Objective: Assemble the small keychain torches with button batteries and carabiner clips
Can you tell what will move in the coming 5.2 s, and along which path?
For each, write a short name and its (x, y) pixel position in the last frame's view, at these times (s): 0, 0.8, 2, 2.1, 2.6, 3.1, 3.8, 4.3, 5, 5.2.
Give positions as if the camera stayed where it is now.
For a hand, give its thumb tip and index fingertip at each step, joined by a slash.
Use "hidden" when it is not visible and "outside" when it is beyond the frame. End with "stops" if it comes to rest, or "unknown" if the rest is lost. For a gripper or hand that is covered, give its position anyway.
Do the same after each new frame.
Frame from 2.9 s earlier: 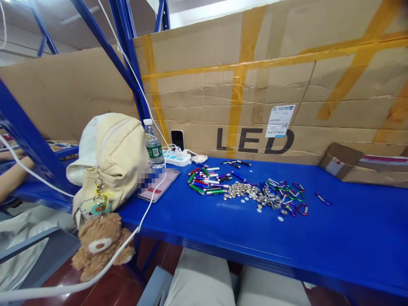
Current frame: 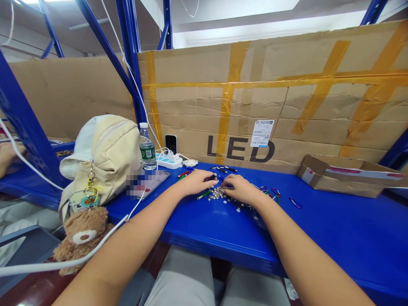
left hand: (217, 182)/(211, 185) (217, 185)/(210, 187) (212, 183)/(215, 183) (213, 183)/(214, 183) (213, 183)/(215, 184) (208, 178)/(215, 179) (211, 184)/(214, 185) (211, 181)/(211, 182) (211, 184)/(211, 185) (211, 184)/(211, 185)
right hand: (223, 189)/(221, 189) (221, 177)/(220, 180) (221, 183)/(217, 180) (218, 183)/(216, 181) (217, 183)/(217, 181) (222, 191)/(218, 190) (218, 180)/(215, 178) (224, 180)/(219, 178) (223, 192)/(222, 193) (223, 192)/(221, 192)

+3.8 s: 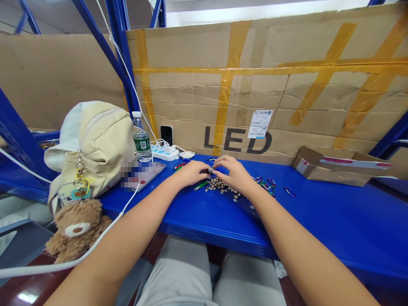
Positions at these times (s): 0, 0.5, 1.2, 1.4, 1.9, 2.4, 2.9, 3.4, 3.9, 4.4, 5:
torch cap with dark carabiner: hidden hidden hidden hidden hidden hidden hidden hidden hidden (241, 179) (219, 170)
right hand: (215, 171)/(212, 169) (221, 171)/(216, 169) (220, 183)/(219, 184) (220, 183)/(217, 183) (220, 180)/(218, 182) (214, 171)/(213, 174) (217, 170)/(215, 170) (231, 183)/(229, 183) (242, 175)/(241, 175) (244, 183)/(238, 179) (219, 170)/(218, 170)

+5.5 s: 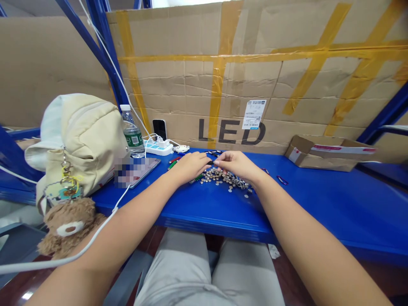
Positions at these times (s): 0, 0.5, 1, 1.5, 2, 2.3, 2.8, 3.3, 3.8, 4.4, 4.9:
black mini torch body: (208, 162) (208, 160) (209, 160) (203, 156) (202, 156) (201, 158) (202, 161) (202, 163) (203, 164) (208, 161) (205, 159)
torch cap with black carabiner: hidden hidden hidden hidden hidden hidden hidden (249, 172) (247, 169) (221, 165) (213, 164)
torch cap with dark carabiner: (215, 162) (213, 159) (214, 159) (233, 154) hidden hidden hidden hidden hidden hidden hidden
left hand: (211, 165)/(209, 165) (211, 162)/(212, 168) (209, 163)/(211, 164) (206, 159)/(207, 157) (205, 160)/(207, 157) (207, 162)/(207, 160) (206, 166)/(207, 163) (206, 167)/(208, 164) (207, 169)/(208, 166) (217, 163)/(213, 167) (211, 160)/(206, 167)
right hand: (214, 163)/(216, 165) (213, 161)/(213, 162) (215, 159)/(219, 165) (232, 155)/(231, 158) (244, 170)/(245, 171) (239, 171)/(239, 171) (255, 165)/(251, 165) (252, 174)/(249, 174) (249, 176)/(245, 173) (219, 163)/(224, 166) (211, 166)/(214, 168)

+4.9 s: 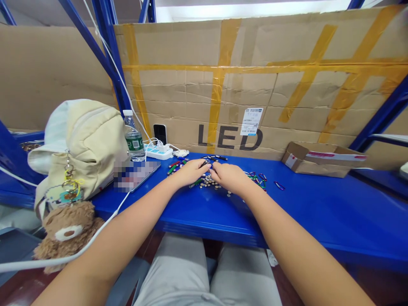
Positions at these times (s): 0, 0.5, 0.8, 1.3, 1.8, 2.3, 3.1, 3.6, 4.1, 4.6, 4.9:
black mini torch body: (205, 164) (211, 165) (210, 163) (206, 152) hidden hidden hidden hidden hidden hidden hidden
torch cap with black carabiner: (212, 169) (215, 166) (214, 164) (209, 155) hidden hidden hidden hidden hidden hidden hidden
left hand: (211, 165)/(205, 172) (213, 167)/(210, 174) (211, 162)/(210, 168) (206, 152)/(203, 145) (209, 167)/(210, 158) (207, 164)/(203, 166) (214, 170)/(212, 171) (211, 167)/(217, 166) (214, 161)/(219, 152) (211, 169)/(212, 166) (208, 173)/(203, 172)
right hand: (211, 171)/(214, 172) (214, 163)/(215, 171) (213, 163)/(214, 172) (228, 162)/(228, 165) (219, 169)/(221, 170) (221, 176)/(218, 177) (214, 163)/(216, 162) (215, 162)/(214, 163) (217, 176)/(213, 176) (216, 177)/(216, 179) (216, 167)/(215, 170)

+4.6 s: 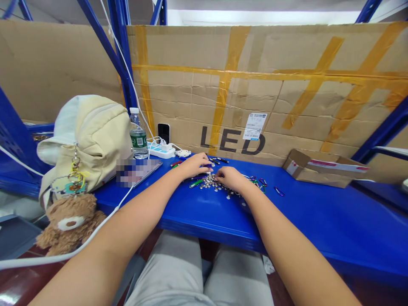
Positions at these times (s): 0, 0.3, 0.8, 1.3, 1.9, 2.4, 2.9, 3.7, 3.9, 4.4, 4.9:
left hand: (212, 170)/(213, 168) (209, 174)/(204, 173) (213, 175)/(204, 174) (211, 174)/(206, 173) (211, 175)/(204, 174) (210, 175)/(205, 174) (211, 175)/(204, 174) (212, 175)/(206, 175) (212, 176)/(206, 176) (212, 174)/(204, 174) (211, 173)/(204, 174)
right hand: (217, 179)/(216, 180) (217, 169)/(216, 171) (217, 165)/(215, 166) (218, 176)/(216, 177) (217, 177)/(215, 178) (217, 180)/(217, 182) (216, 181)/(216, 182) (215, 167)/(213, 162) (216, 170)/(211, 167) (230, 173)/(230, 175) (241, 151)/(254, 144)

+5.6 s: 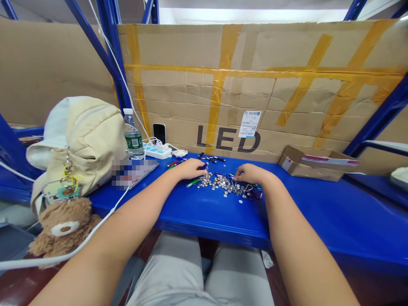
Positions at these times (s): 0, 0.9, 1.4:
blue mini torch body: (203, 167) (208, 170) (211, 171)
torch cap with blue carabiner: (237, 176) (220, 173) (219, 174)
left hand: (208, 173)/(201, 173) (213, 174)/(216, 174) (213, 174)/(212, 175)
right hand: (235, 180)/(237, 179) (223, 174)/(220, 175) (220, 173)/(221, 175)

